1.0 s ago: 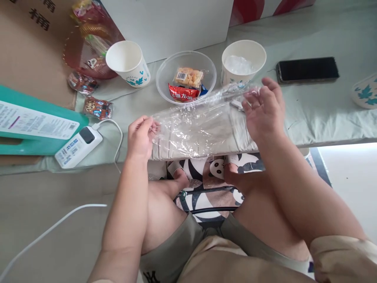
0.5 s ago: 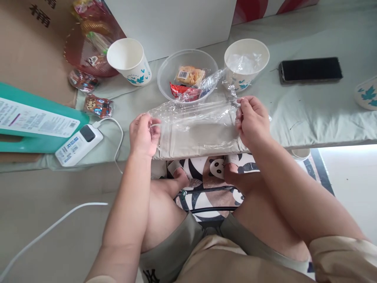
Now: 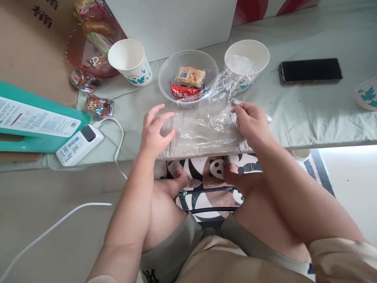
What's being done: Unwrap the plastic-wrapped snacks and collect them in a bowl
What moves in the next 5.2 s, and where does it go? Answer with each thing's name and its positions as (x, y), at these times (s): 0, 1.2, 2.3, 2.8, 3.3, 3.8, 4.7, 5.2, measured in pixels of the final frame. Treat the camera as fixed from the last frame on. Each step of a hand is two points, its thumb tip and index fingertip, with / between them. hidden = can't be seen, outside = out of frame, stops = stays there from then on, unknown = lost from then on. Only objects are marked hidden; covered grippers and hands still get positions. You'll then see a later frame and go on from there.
clear plastic wrap sheet: hidden (208, 130) (205, 128) (200, 129) (197, 160) (204, 119) (204, 141) (200, 141)
left hand: (172, 129)/(170, 118) (173, 131)/(166, 124) (150, 116)/(146, 118) (157, 125)/(155, 112) (178, 141)/(186, 127) (187, 125)/(197, 122) (187, 130)/(177, 130) (182, 125)/(180, 119)

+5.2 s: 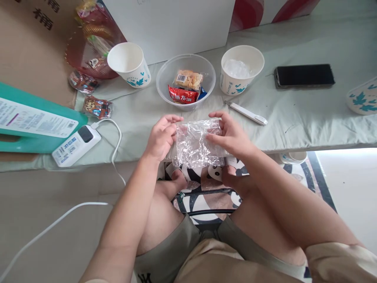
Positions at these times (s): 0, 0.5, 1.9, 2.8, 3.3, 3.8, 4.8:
clear plastic wrap sheet: (197, 143) (195, 128) (196, 133) (185, 129) (228, 60) (243, 65) (236, 64)
left hand: (179, 127)/(177, 121) (187, 133)/(184, 123) (184, 135)/(176, 130) (187, 130)/(184, 128) (218, 77)/(232, 68) (236, 44)/(245, 45) (108, 110)/(104, 124)
right hand: (205, 136)/(208, 118) (202, 133)/(208, 135) (205, 135)/(207, 125) (196, 136)/(188, 134) (219, 129)/(213, 130) (218, 127)/(209, 128) (182, 145)/(183, 145)

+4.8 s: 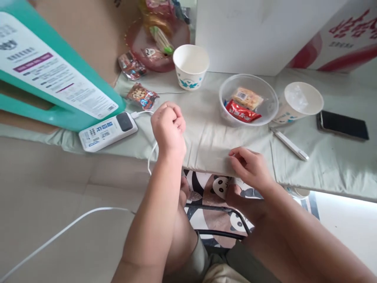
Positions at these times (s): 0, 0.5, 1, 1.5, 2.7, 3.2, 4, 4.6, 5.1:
clear plastic wrap sheet: (142, 96) (138, 96) (212, 146) (253, 141) (247, 140) (248, 139) (247, 138) (242, 138) (246, 138)
orange and black snack packet: hidden (137, 98) (209, 144) (254, 140) (249, 139) (250, 139) (249, 138) (244, 138) (249, 139)
brown snack packet: (142, 96) (137, 94) (212, 148) (252, 144) (246, 142) (247, 141) (245, 140) (240, 140) (244, 140)
white utility knife: (290, 145) (290, 145) (290, 145) (290, 145) (292, 152) (270, 158) (272, 165) (272, 169) (282, 163)
left hand: (179, 105)/(174, 119) (140, 110)/(138, 120) (153, 106)/(149, 116) (262, 151)/(260, 123) (251, 158)/(245, 131) (253, 158)/(247, 134) (251, 155)/(245, 132) (245, 149)/(240, 131) (249, 148)/(246, 128)
right hand: (231, 158)/(228, 158) (143, 105)/(142, 88) (212, 147)/(211, 131) (264, 133)/(243, 136) (288, 142)/(278, 144) (261, 143)/(257, 161) (259, 153)/(261, 169) (261, 162)/(271, 178) (273, 152)/(271, 159)

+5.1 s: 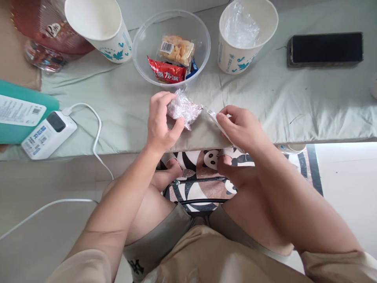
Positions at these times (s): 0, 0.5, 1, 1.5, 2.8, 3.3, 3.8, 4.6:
clear plastic wrap sheet: (184, 109) (185, 110) (182, 108) (178, 108) (169, 111) (169, 113) (165, 109) (175, 130)
orange and black snack packet: (183, 110) (183, 112) (180, 110) (184, 110) (182, 112) (178, 114) (176, 114) (178, 120)
white utility knife: (224, 130) (230, 113) (243, 108) stops
left hand: (185, 121)/(177, 98) (183, 119)/(177, 108) (183, 117)/(174, 106) (160, 95)/(156, 105) (141, 97)/(141, 102) (136, 98)/(138, 101) (123, 96)/(123, 102) (161, 129)/(159, 141)
right hand: (216, 118)/(218, 127) (225, 113)/(225, 107) (194, 124)/(194, 115) (185, 128)/(188, 99) (210, 112)/(202, 109) (205, 115)/(196, 109) (206, 115)/(195, 110) (192, 140)/(197, 147)

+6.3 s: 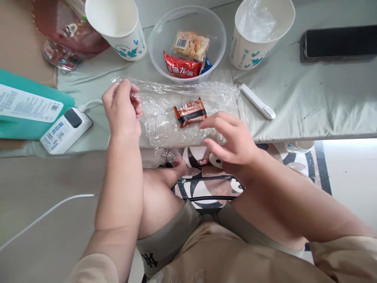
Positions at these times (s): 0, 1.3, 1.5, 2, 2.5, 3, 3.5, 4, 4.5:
clear plastic wrap sheet: (183, 116) (192, 120) (190, 121) (178, 122) (173, 117) (179, 124) (175, 120) stops
orange and black snack packet: (190, 113) (190, 113) (190, 113) (189, 113) (207, 98) (192, 14) (181, 38) (211, 16) (211, 34)
brown snack packet: hidden hidden hidden (186, 122) (218, 99) (182, 35) (177, 56) (180, 54) (180, 54)
left hand: (133, 81)/(133, 91) (155, 100)/(153, 99) (151, 98)/(151, 105) (151, 89)/(150, 101) (138, 85)/(133, 99) (136, 87)/(132, 104) (135, 86)/(131, 101) stops

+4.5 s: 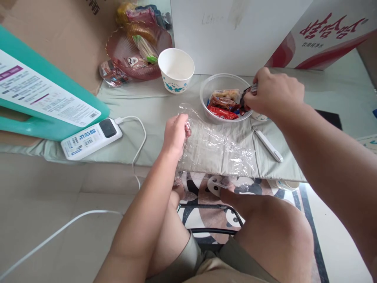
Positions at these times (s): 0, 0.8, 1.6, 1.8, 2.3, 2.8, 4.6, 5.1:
clear plastic wrap sheet: (215, 148) (203, 148) (226, 149) (229, 148) (219, 142) (213, 139) (210, 144) (227, 142)
left hand: (188, 115)/(182, 126) (185, 121)/(180, 128) (187, 113)/(186, 116) (189, 114)/(187, 117) (160, 107)/(164, 111) (154, 109)/(159, 113) (175, 109)/(173, 115) (200, 119)/(191, 116)
right hand: (246, 97)/(251, 88) (230, 153)/(230, 136) (281, 130)/(271, 125) (291, 127)/(279, 120) (260, 134)/(246, 142) (236, 175)/(237, 172) (240, 146)/(240, 144) unknown

